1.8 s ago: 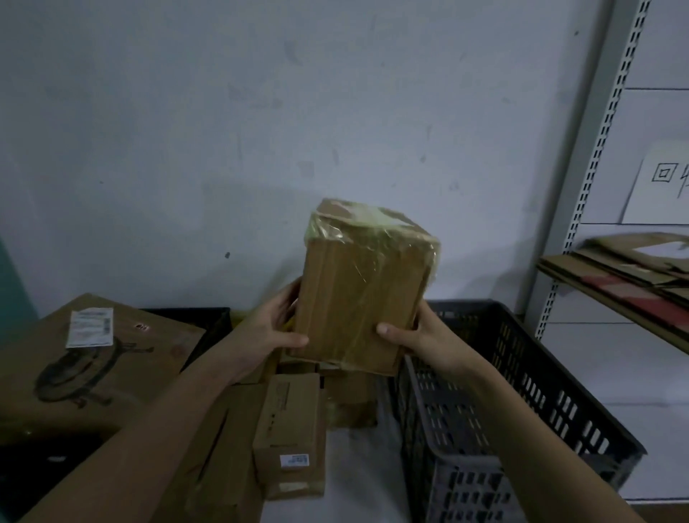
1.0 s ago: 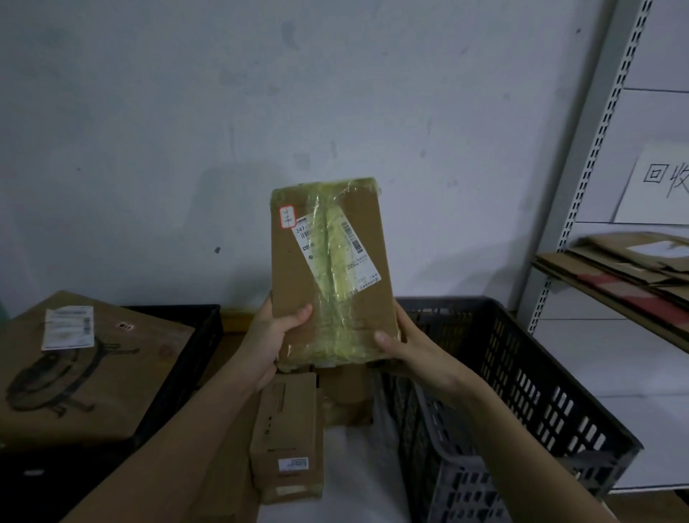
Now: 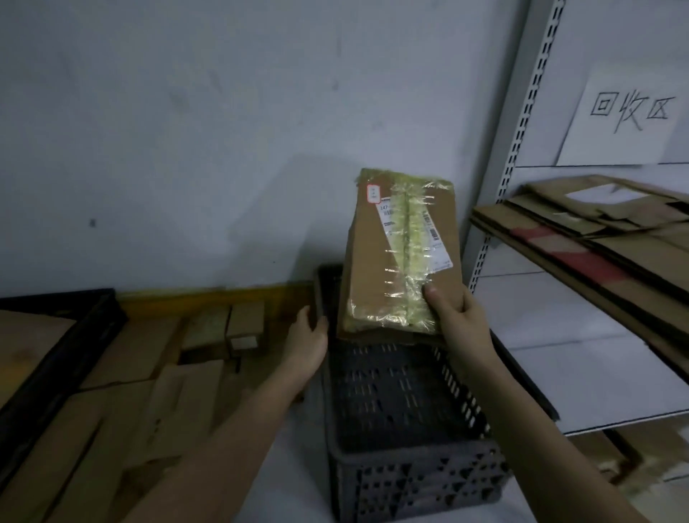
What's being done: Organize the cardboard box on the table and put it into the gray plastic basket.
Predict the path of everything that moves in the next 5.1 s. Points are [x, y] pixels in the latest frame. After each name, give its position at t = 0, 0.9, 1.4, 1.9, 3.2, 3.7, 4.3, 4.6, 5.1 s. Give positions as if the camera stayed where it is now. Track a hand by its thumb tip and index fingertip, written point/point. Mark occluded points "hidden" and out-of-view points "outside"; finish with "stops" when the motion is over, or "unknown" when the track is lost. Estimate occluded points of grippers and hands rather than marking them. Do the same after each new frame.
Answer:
cardboard box with yellow tape stripe: [402, 257] [360, 327] [356, 329] [362, 328] [370, 331] stops
long cardboard box with clear tape and two white labels: [70, 458] [70, 458] [70, 458] [70, 458] [70, 458] [62, 503] [26, 470] outside outside
left hand: [324, 313]/[308, 301] [337, 363]/[317, 322] [334, 360]/[316, 322] [339, 338]/[319, 327] outside outside outside outside outside
right hand: [425, 285]/[433, 279] [377, 330]/[388, 335] [373, 330]/[390, 334] [380, 310]/[388, 303] [97, 484]/[107, 494] outside/[110, 499] [26, 488]/[78, 468] outside/[46, 412] outside/[33, 316]

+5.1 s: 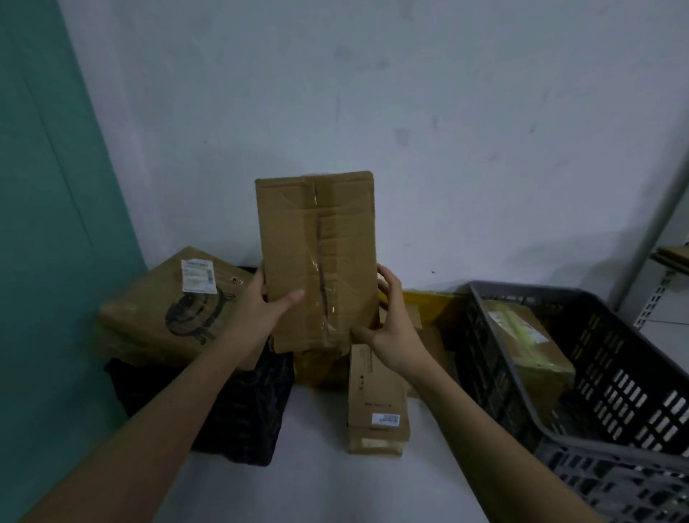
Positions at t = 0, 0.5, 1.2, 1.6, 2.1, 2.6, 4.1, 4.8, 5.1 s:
long cardboard box with clear tape and two white labels: [319, 261] [321, 246] [315, 251] [321, 244] [357, 245] [415, 278] [600, 403] [584, 413] [573, 418]
left hand: [305, 286]/[286, 260] [288, 237]/[286, 228] [283, 262]/[287, 253] [305, 289]/[289, 260] [351, 293]/[322, 261] [377, 254]/[360, 226] [548, 357]/[528, 350] [540, 395]/[518, 353] [538, 392]/[514, 346]
right hand: [342, 325]/[373, 267] [345, 299]/[375, 248] [339, 313]/[366, 257] [350, 278]/[366, 257] [381, 283]/[404, 267] [466, 297]/[471, 272] [647, 401]/[637, 397] [574, 439]/[563, 400] [572, 425]/[562, 401]

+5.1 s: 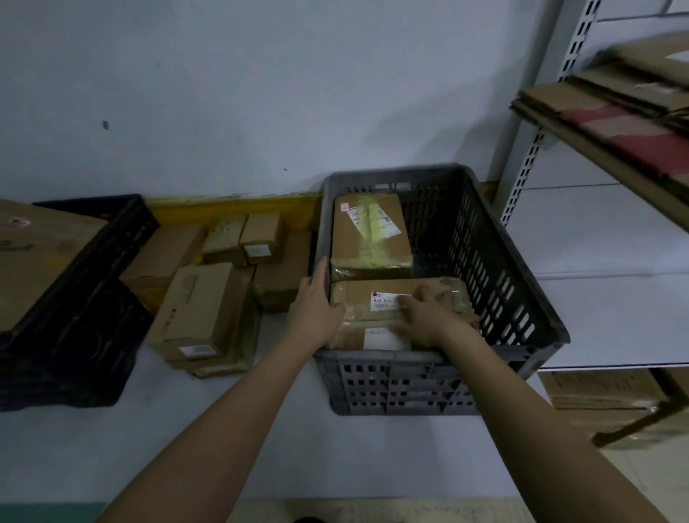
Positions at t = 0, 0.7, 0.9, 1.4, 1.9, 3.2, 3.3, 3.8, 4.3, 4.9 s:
small cardboard box with printed text and barcode sticker: [196, 311] [196, 311] [196, 311] [195, 306] [171, 245] [195, 213] [191, 210] [199, 209] [295, 176] [434, 189]
left hand: [344, 299]/[323, 251] [201, 271]/[194, 260] [165, 270]/[159, 274] [170, 303]/[179, 296] [146, 251]/[154, 242] [162, 218]/[183, 218] [160, 214]/[181, 215] [181, 225]/[185, 211] [280, 194]/[271, 182] [388, 243]/[387, 231]
right hand: [390, 325]/[396, 299] [271, 236]/[271, 222] [223, 268]/[223, 259] [212, 300]/[212, 309] [184, 248]/[205, 245] [214, 225]/[243, 207] [210, 226]/[232, 209] [217, 225]/[243, 193] [276, 226]/[317, 184] [416, 214]/[447, 196]

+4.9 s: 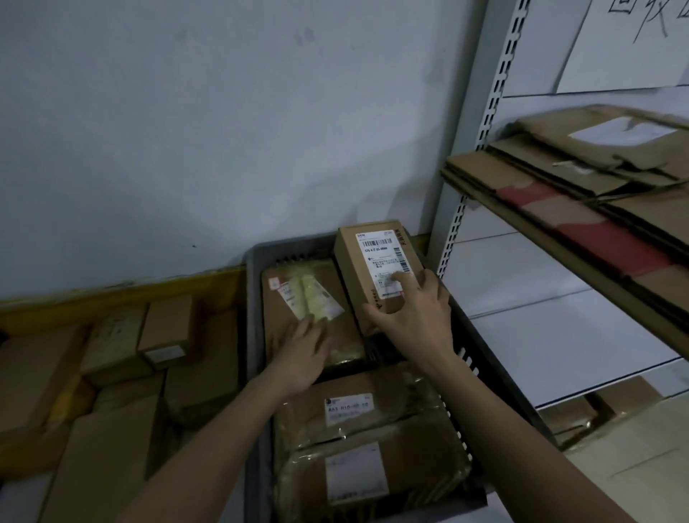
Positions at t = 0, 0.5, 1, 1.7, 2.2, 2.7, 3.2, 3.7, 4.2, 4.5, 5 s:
small cardboard box with printed text and barcode sticker: [380, 272] [373, 304] [369, 314] [371, 329] [371, 329] [371, 329] hidden hidden hidden hidden hidden
flat cardboard box with two red-edged stickers: [102, 469] [102, 469] [102, 469] [102, 469] [102, 469] [102, 469] [102, 480] [70, 485] [56, 473] [37, 474] [32, 475]
left hand: [335, 334]/[330, 315] [330, 339]/[331, 319] [330, 339]/[330, 317] [333, 343]/[332, 324] [271, 305]/[267, 292] [69, 394]/[70, 388] outside/[25, 511] outside/[14, 519] [44, 509]/[50, 477] [31, 495]/[44, 463] outside/[11, 465]
right hand: [365, 303]/[393, 275] [357, 327]/[378, 308] [360, 344]/[371, 324] [363, 301]/[362, 297] [302, 281]/[309, 286] [138, 355]/[163, 353] [113, 499]/[158, 469] [89, 516]/[117, 479] outside/[97, 484] outside/[12, 515] [107, 499]/[132, 453]

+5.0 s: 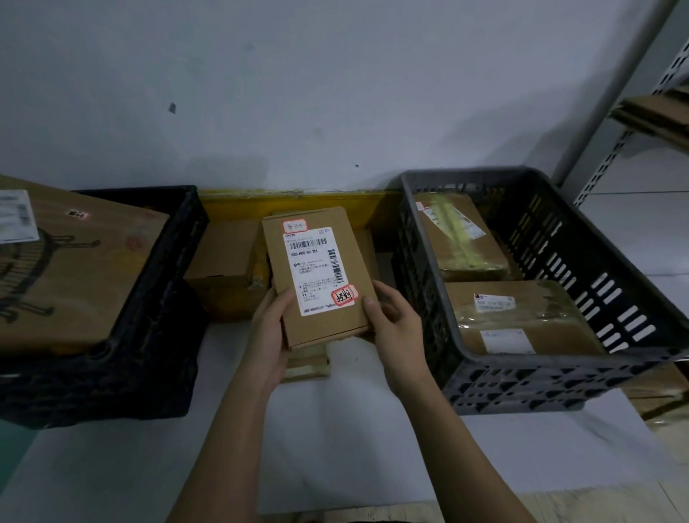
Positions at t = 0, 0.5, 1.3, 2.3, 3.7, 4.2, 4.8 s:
flat cardboard box with two red-edged stickers: [319, 276] [312, 251] [565, 227] [507, 246] [511, 251] stops
small worn box wrapped in yellowish tape: [306, 363] [306, 363] [306, 363] [306, 363] [306, 363] [306, 363] [297, 343]
left hand: [295, 286]/[298, 271] [290, 294]/[274, 265] [497, 243]/[487, 222] [481, 258]/[473, 245] [405, 225]/[391, 221] [280, 319]/[281, 322] [282, 343]/[276, 347]
right hand: [367, 299]/[371, 280] [363, 291]/[371, 267] [615, 254]/[615, 248] [494, 265]/[496, 269] [442, 214]/[438, 215] [328, 289]/[330, 297] [313, 342]/[321, 340]

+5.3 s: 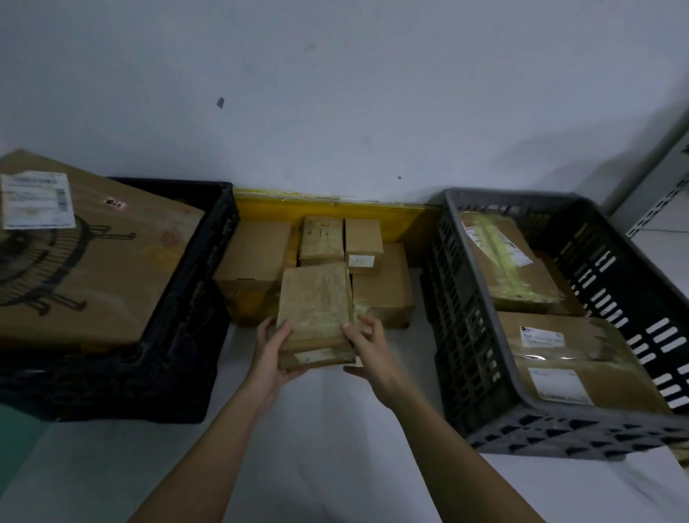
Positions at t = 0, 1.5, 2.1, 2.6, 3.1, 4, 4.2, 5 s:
small worn box wrapped in yellowish tape: [315, 315] [360, 207] [394, 217] [482, 219] [634, 217] [566, 250] [566, 249] [586, 242]
left hand: [293, 322]/[280, 315] [329, 216]/[338, 215] [361, 199]/[340, 179] [445, 193]/[423, 177] [565, 247]/[543, 222] [527, 297]/[527, 276] [531, 296]/[529, 275] [554, 261]/[535, 250]
right hand: [340, 323]/[355, 316] [391, 233]/[404, 201] [440, 234]/[444, 210] [467, 275]/[499, 209] [614, 246]/[635, 224] [545, 260]/[548, 250] [548, 262]/[549, 248] [544, 240]/[541, 225]

